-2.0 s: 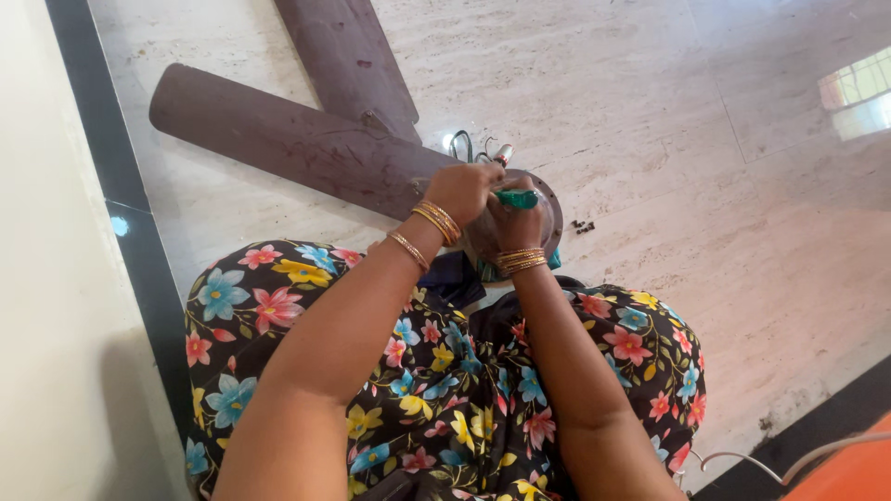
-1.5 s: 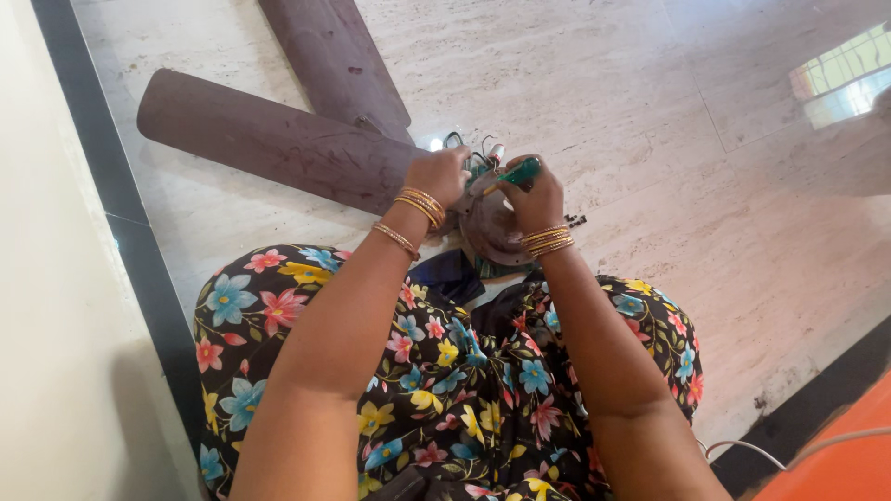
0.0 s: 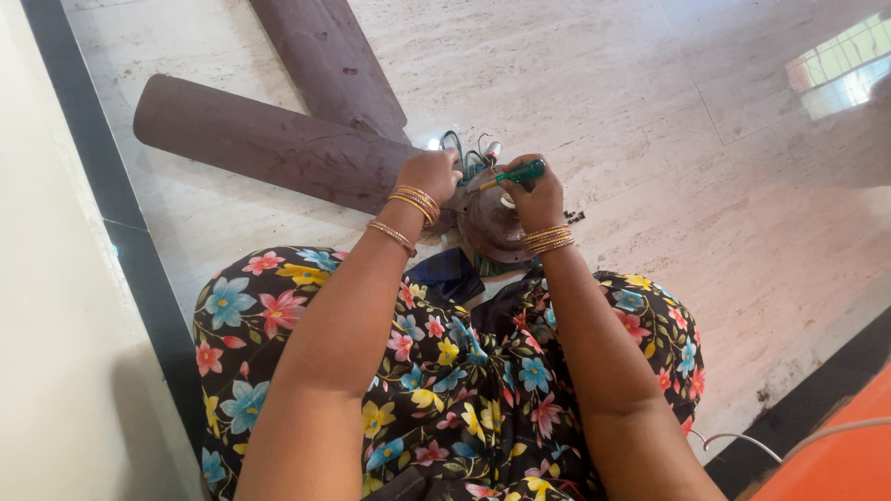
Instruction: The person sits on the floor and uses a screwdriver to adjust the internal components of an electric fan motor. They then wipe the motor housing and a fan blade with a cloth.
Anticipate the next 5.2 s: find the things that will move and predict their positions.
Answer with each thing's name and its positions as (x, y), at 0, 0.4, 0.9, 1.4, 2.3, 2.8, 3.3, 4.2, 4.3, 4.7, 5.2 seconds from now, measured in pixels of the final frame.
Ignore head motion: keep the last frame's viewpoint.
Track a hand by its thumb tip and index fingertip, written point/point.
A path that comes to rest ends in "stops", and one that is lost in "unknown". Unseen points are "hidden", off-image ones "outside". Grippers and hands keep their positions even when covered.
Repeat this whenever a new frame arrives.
left hand: (460, 175)/(454, 163) (460, 177)/(453, 166) (461, 176)/(455, 165) (461, 176)/(453, 167) (462, 176)/(453, 169) (461, 176)/(453, 168) (462, 175)/(454, 167) (511, 183)/(513, 148) (524, 189)/(536, 156) (509, 174)/(520, 160) (502, 169)/(514, 153)

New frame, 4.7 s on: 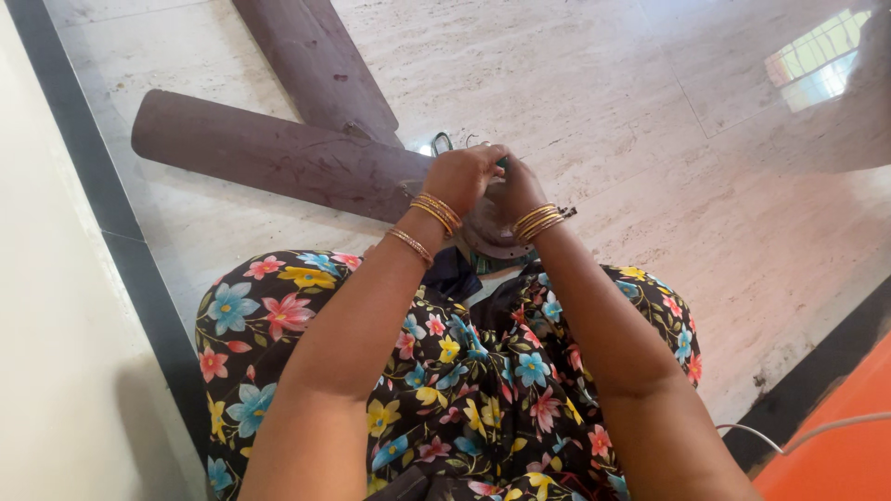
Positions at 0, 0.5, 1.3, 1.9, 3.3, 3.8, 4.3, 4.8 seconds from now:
green-handled screwdriver: (500, 166) (497, 158) (474, 173) hidden hidden (461, 179) hidden hidden
left hand: (496, 167)/(507, 153) (490, 162)/(501, 146) (454, 136)/(449, 120) (447, 138)/(443, 122) (445, 141)/(446, 135) (447, 148)/(446, 142) stops
right hand: (487, 186)/(495, 160) (488, 163)/(501, 157) (487, 172)/(502, 160) (427, 184)/(420, 173) (457, 170)/(463, 171) (473, 175)/(484, 164) (467, 172)/(472, 174) (468, 173)/(472, 176)

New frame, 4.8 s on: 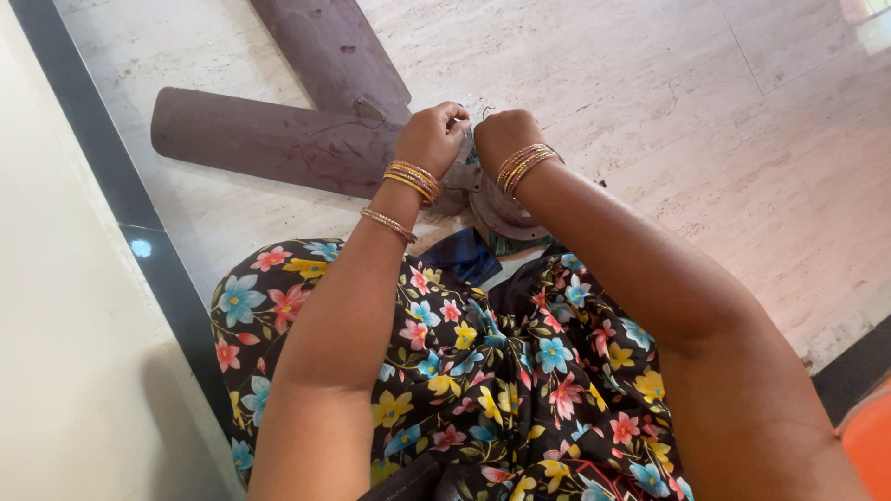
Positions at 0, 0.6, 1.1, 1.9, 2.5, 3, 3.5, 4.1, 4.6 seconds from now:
green-handled screwdriver: hidden hidden (478, 134) (504, 124) (492, 121) (499, 117) (504, 119) stops
left hand: (469, 124)/(467, 119) (468, 125)/(467, 121) (476, 140)/(479, 77) (504, 130)/(509, 105) (513, 119)/(490, 102) (513, 123)/(497, 103) (510, 125)/(511, 97) (511, 124)/(514, 92) (521, 132)/(508, 102)
right hand: (493, 147)/(497, 149) (488, 137)/(494, 138) (485, 140)/(491, 101) (493, 150)/(504, 124) (489, 142)/(493, 134) (487, 153)/(491, 139) (489, 144)/(496, 132) stops

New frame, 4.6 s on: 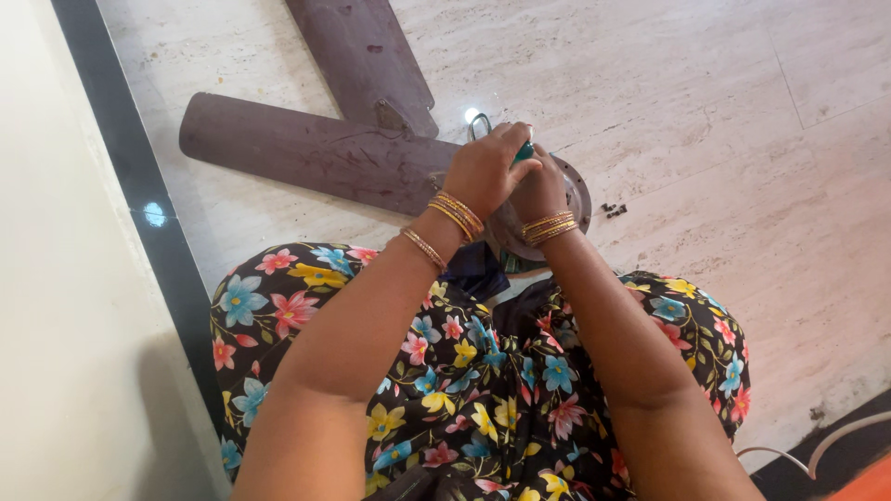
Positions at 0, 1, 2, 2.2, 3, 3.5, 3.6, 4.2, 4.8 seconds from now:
green-handled screwdriver: (522, 153) (520, 153) (512, 151) (524, 156) (525, 145) (531, 146) (533, 150) (535, 158) (537, 166)
left hand: (537, 163)/(526, 131) (521, 157)/(529, 128) (528, 162)/(505, 141) (519, 153)/(536, 125) (534, 158)/(519, 135) (531, 153)/(537, 127) (529, 155)/(538, 132) (535, 166)/(556, 142) (521, 160)/(544, 144)

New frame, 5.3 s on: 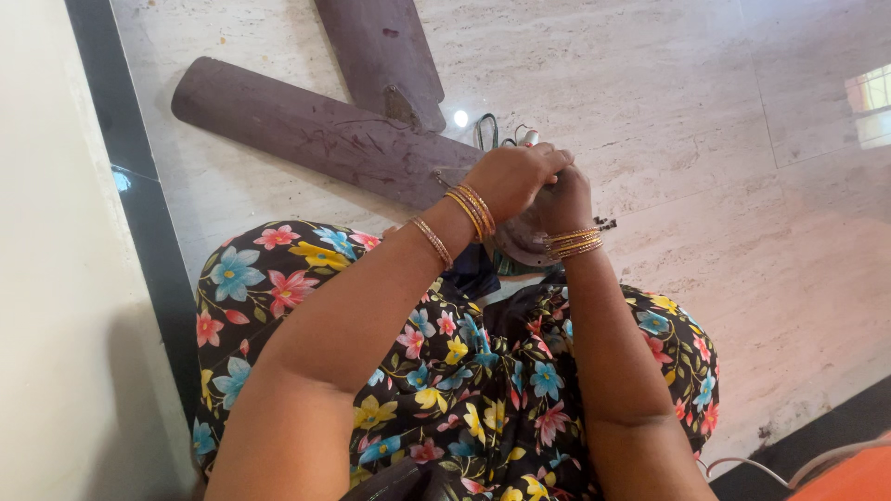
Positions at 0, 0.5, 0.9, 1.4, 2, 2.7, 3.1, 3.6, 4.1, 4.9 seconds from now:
green-handled screwdriver: (554, 176) (553, 171) (556, 172) (559, 174) (548, 162) (550, 158) (551, 166) (561, 167) (559, 169) hidden
left hand: (542, 174)/(566, 156) (555, 184)/(554, 160) (548, 187)/(565, 172) (562, 187)/(569, 153) (565, 165)/(546, 146) (560, 173)/(538, 148) (560, 178)/(553, 156) (554, 170)/(566, 151) (547, 166)/(572, 146) (542, 161)/(578, 141)
right hand: (533, 176)/(539, 172) (524, 180)/(531, 167) (528, 187)/(532, 170) (531, 175)/(540, 164) (530, 174)/(536, 165) (531, 169)/(536, 152) (527, 174)/(541, 159) (533, 160)/(552, 154) (533, 164)/(552, 154) (536, 168)/(542, 160)

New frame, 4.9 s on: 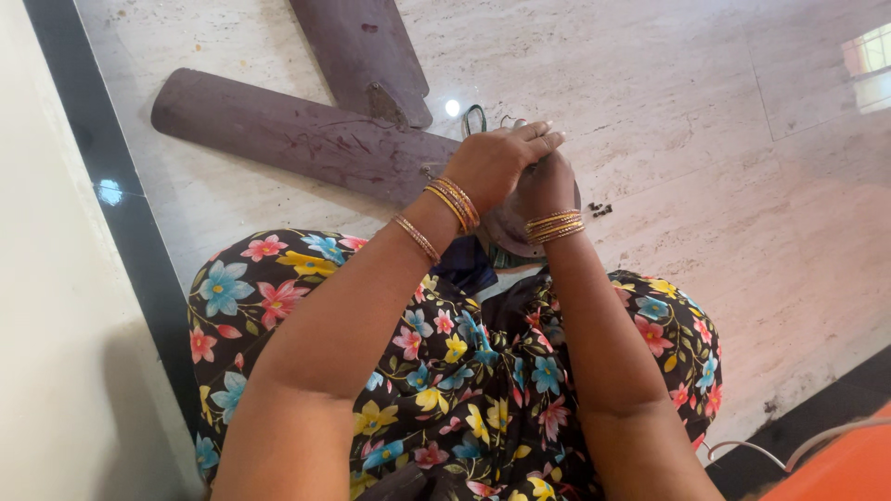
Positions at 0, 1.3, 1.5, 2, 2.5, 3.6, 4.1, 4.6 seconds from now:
green-handled screwdriver: hidden (535, 154) (533, 154) (529, 154) (528, 155) (520, 134) (501, 107) (496, 114)
left hand: (527, 154)/(562, 131) (553, 168)/(522, 143) (546, 169)/(548, 134) (533, 165)/(535, 142) (549, 161)/(526, 142) (526, 140)/(508, 124) (519, 113)/(497, 97) (516, 115)/(494, 102)
right hand: (522, 160)/(527, 151) (515, 167)/(518, 158) (511, 166)/(521, 151) (511, 165)/(520, 149) (510, 163)/(515, 145) (510, 168)/(518, 148) (498, 177)/(502, 176) (494, 181)/(495, 180)

